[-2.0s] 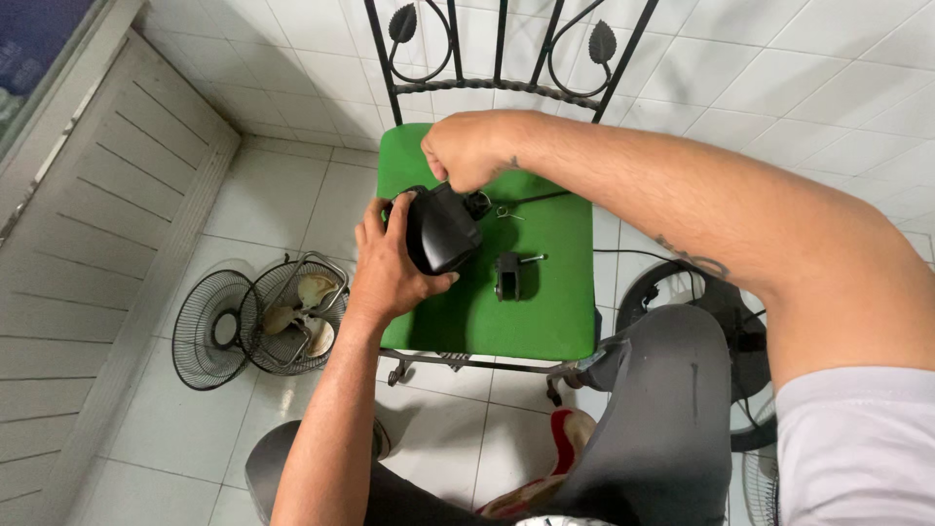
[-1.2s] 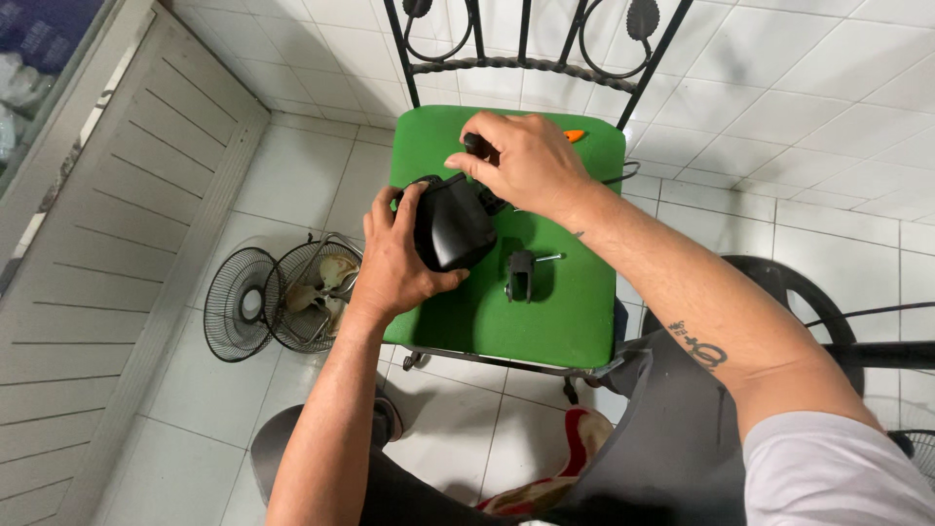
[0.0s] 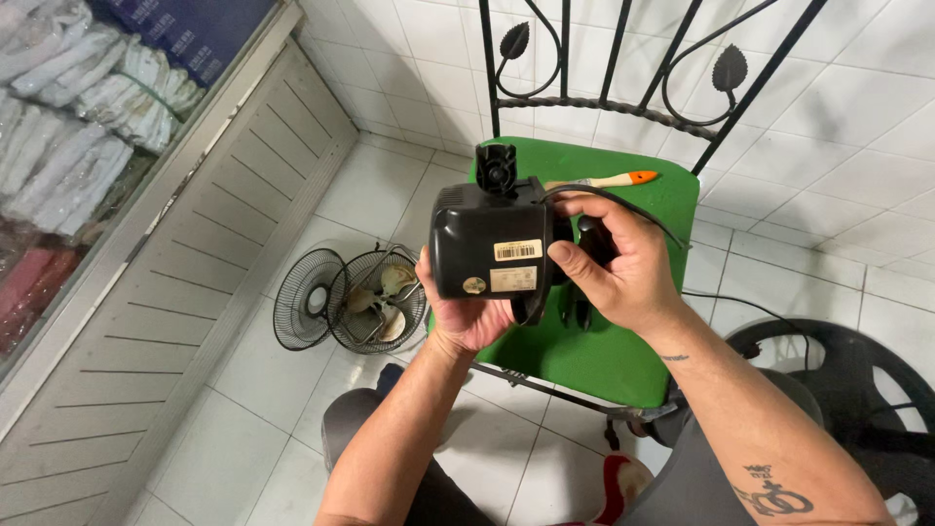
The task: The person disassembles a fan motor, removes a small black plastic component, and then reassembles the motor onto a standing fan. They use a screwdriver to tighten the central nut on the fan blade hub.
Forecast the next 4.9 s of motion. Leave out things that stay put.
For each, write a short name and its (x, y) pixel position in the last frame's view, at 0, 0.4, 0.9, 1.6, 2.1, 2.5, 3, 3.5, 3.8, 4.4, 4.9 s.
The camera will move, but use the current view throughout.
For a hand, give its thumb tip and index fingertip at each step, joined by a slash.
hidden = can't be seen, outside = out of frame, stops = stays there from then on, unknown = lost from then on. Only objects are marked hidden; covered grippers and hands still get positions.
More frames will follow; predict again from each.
black fan motor: (494, 243) (487, 245) (478, 246) (489, 251) (496, 252) (517, 260) (548, 293) (526, 311) (551, 305) (568, 287) (556, 294)
black-handled screwdriver: (595, 240) (596, 243) (610, 241) (632, 249) (633, 265) (627, 249) (631, 293) (600, 328) (646, 276) (664, 225) (669, 234)
small metal torsion spring: hidden hidden (588, 245) (593, 251) (598, 229) (599, 227) (587, 275) (547, 319) (594, 255) (623, 193) (630, 206)
left hand: (419, 246)/(506, 224) (422, 238)/(507, 220) (404, 249)/(483, 222) (407, 263)/(489, 231) (436, 294)/(495, 240) (468, 326)/(511, 272) (513, 360)/(540, 303) (430, 267)/(526, 245) (443, 269)/(534, 245) (458, 263)/(551, 261) (447, 273)/(532, 240)
right hand: (550, 249)/(559, 212) (554, 248)/(563, 211) (594, 257)/(603, 241) (608, 265)/(601, 257) (602, 241)/(597, 235) (599, 235)/(601, 230) (594, 259)/(620, 257) (566, 283)/(580, 291) (605, 235)/(635, 239) (631, 199)/(646, 202) (633, 207)/(653, 213)

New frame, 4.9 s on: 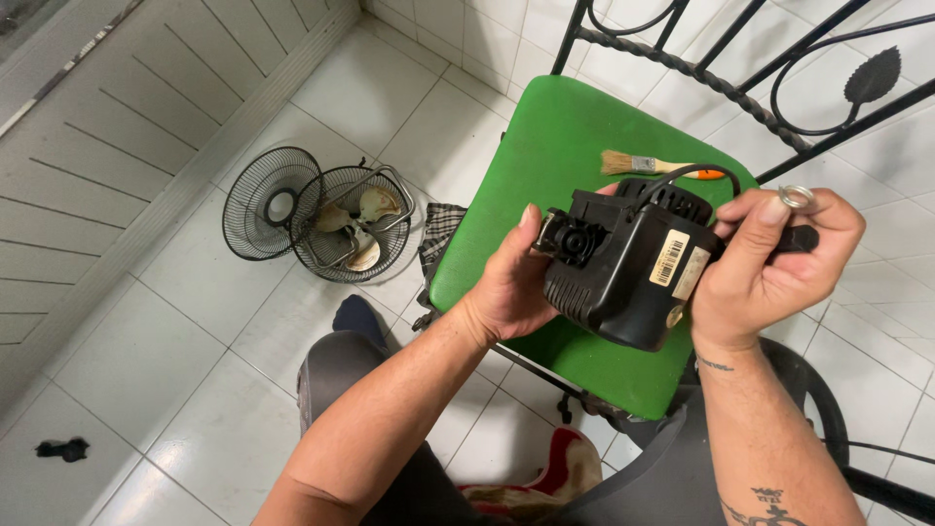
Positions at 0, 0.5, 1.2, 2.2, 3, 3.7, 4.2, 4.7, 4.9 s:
black fan motor: (634, 263) (633, 261) (637, 265) (584, 172) (571, 179) stops
black-handled screwdriver: (796, 240) (793, 234) (805, 180) (658, 252) (643, 258) (636, 256) (639, 258) (656, 253) (638, 261)
small metal torsion spring: (793, 197) (793, 192) (799, 131) (615, 226) (599, 240) (599, 237) (602, 240) (615, 230) (595, 239)
black plastic bracket: (616, 297) (616, 297) (616, 297) (616, 297) (616, 297) (616, 297) (601, 284) (575, 276) (516, 258)
left hand: (528, 204)/(617, 193) (539, 206)/(614, 199) (573, 221)/(615, 214) (542, 181)/(528, 158) (528, 240)/(503, 127) (527, 255)/(508, 214) (606, 307)/(570, 292) (546, 295)/(550, 263) (487, 271)/(490, 245)
right hand: (772, 196)/(781, 209) (770, 194)/(779, 206) (785, 136)/(793, 142) (625, 247)/(611, 235) (612, 257)/(605, 260) (609, 254)/(614, 254) (611, 257)/(614, 256) (620, 250)/(622, 248) (603, 256)/(607, 252)

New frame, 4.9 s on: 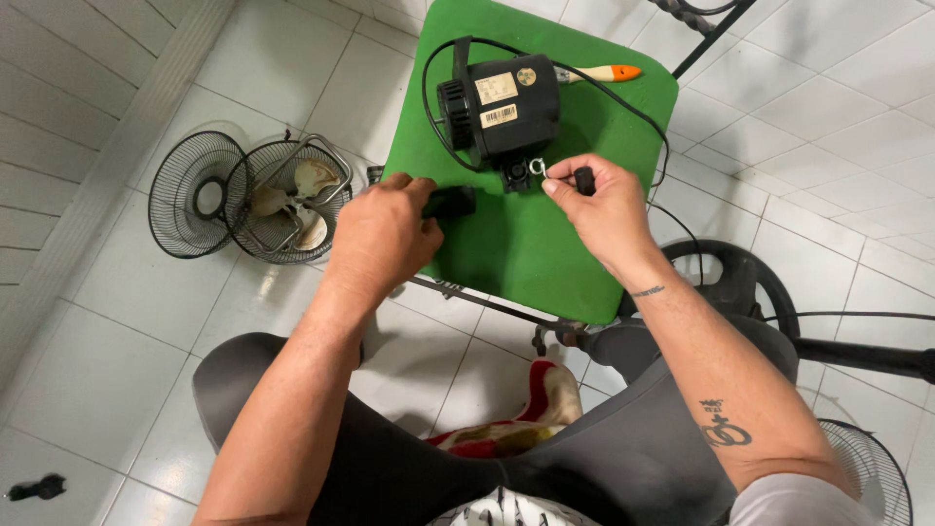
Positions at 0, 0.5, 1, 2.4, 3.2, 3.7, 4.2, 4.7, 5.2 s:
black-handled screwdriver: (584, 181) (566, 189) (570, 182) (557, 193) (563, 190) (565, 192) (573, 192) (566, 189) (545, 198)
small metal torsion spring: (538, 167) (512, 178) (509, 173) (519, 172) (523, 172) (525, 173) (531, 173) (525, 169) (513, 173)
left hand: (428, 222)/(425, 194) (441, 218)/(435, 181) (471, 226)/(467, 207) (485, 225)/(501, 172) (491, 197)/(494, 187) (484, 206)/(494, 188) (472, 190)/(478, 181) (472, 193)/(476, 186) (474, 199)/(475, 189)
right hand: (548, 183)/(551, 178) (526, 194)/(541, 186) (523, 188)/(547, 179) (522, 196)/(537, 194) (532, 188)/(533, 204) (533, 191)/(535, 203) (544, 191)/(547, 202) (540, 185)/(546, 195) (520, 195)/(524, 206)

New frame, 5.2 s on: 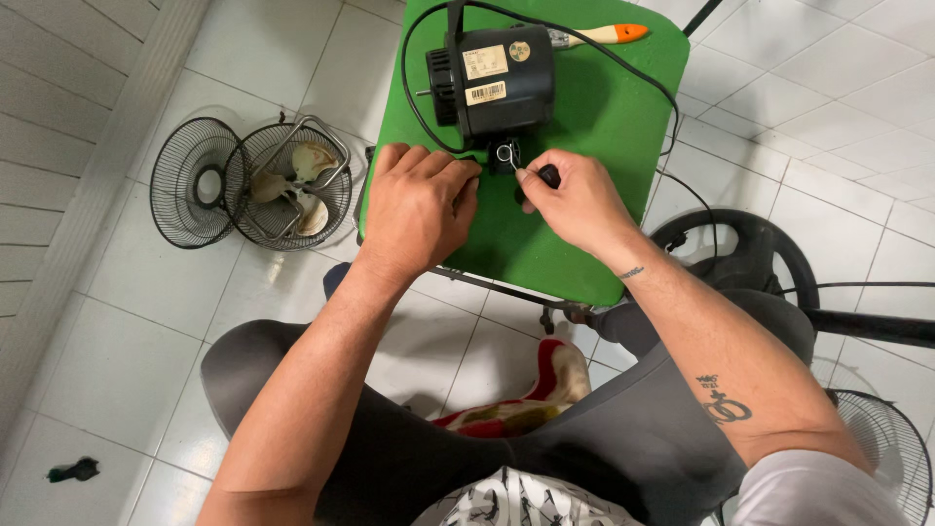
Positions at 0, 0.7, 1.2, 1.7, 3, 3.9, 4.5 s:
black fan motor: (492, 82) (492, 82) (492, 82) (455, 92) (419, 87) (423, 84) (416, 100)
black-handled screwdriver: (548, 177) (640, 126) (602, 150) (584, 214) (580, 124) (572, 114) (584, 132)
small metal torsion spring: (505, 153) (507, 159) (507, 159) (480, 170) (470, 183) (477, 182) (465, 191)
left hand: (471, 183)/(471, 173) (462, 171)/(464, 166) (412, 147)/(389, 117) (383, 110)/(414, 85) (390, 128)/(402, 61) (397, 122)/(412, 69) (389, 140)/(399, 52)
right hand: (521, 175)/(527, 187) (600, 119)/(599, 131) (563, 147)/(573, 133) (526, 113)/(527, 80) (562, 141)/(574, 50) (569, 129)/(572, 59) (561, 153)/(582, 56)

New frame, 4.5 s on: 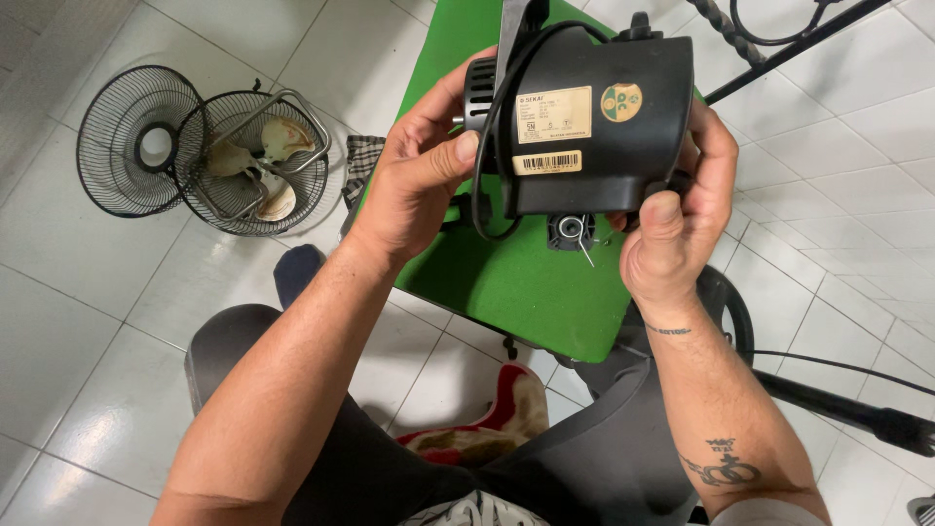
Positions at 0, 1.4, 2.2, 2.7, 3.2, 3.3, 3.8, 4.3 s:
black fan motor: (584, 126) (577, 110) (560, 95) (556, 95) (562, 101) (560, 102) (548, 102) (548, 102)
black-handled screwdriver: (675, 187) (658, 168) (635, 214) (644, 211) (642, 213) (641, 214) (635, 217) (636, 220)
small metal torsion spring: (573, 229) (572, 223) (559, 212) (556, 218) (561, 217) (559, 219) (548, 218) (550, 219)
left hand: (478, 148)/(493, 53) (479, 130)/(488, 68) (458, 119)/(467, 46) (455, 120)/(467, 54) (471, 124)/(468, 60) (469, 125)/(467, 61) (458, 118)/(461, 62) (456, 118)/(464, 65)
right hand: (660, 206)/(680, 109) (667, 180)/(662, 106) (581, 269)/(673, 81) (585, 239)/(665, 92) (591, 234)/(664, 90) (589, 237)/(662, 93) (580, 245)/(646, 92) (588, 240)/(649, 92)

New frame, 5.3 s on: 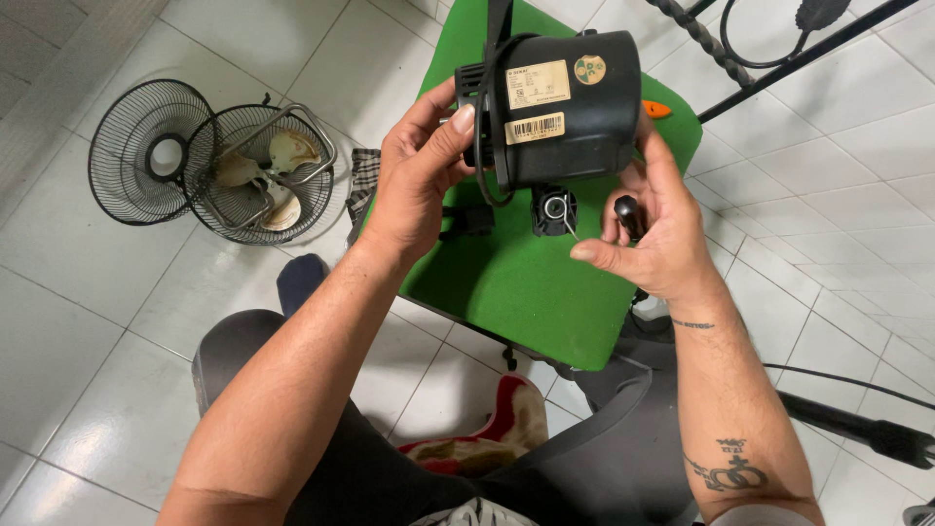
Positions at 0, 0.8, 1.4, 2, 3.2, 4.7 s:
black-handled screwdriver: (630, 218) (623, 212) (608, 191) (609, 247) (640, 255) (671, 238)
small metal torsion spring: (557, 209) (554, 200) (562, 187) hidden (571, 176) (571, 176)
black plastic bracket: (469, 221) (469, 221) (469, 221) (469, 221) (521, 252) (558, 242)
silver bolt: (590, 247) (590, 247) (590, 247) (590, 247) (614, 263) (642, 235)
left hand: (468, 116)/(477, 75) (466, 108)/(472, 78) (506, 118)/(482, 71) (520, 121)/(486, 79) (527, 260)/(524, 224) (547, 253)/(550, 207)
right hand: (573, 249)/(639, 106) (568, 239)/(630, 100) (569, 191)/(595, 111) (562, 180)/(572, 147) (611, 270)/(622, 253) (637, 236)/(621, 227)

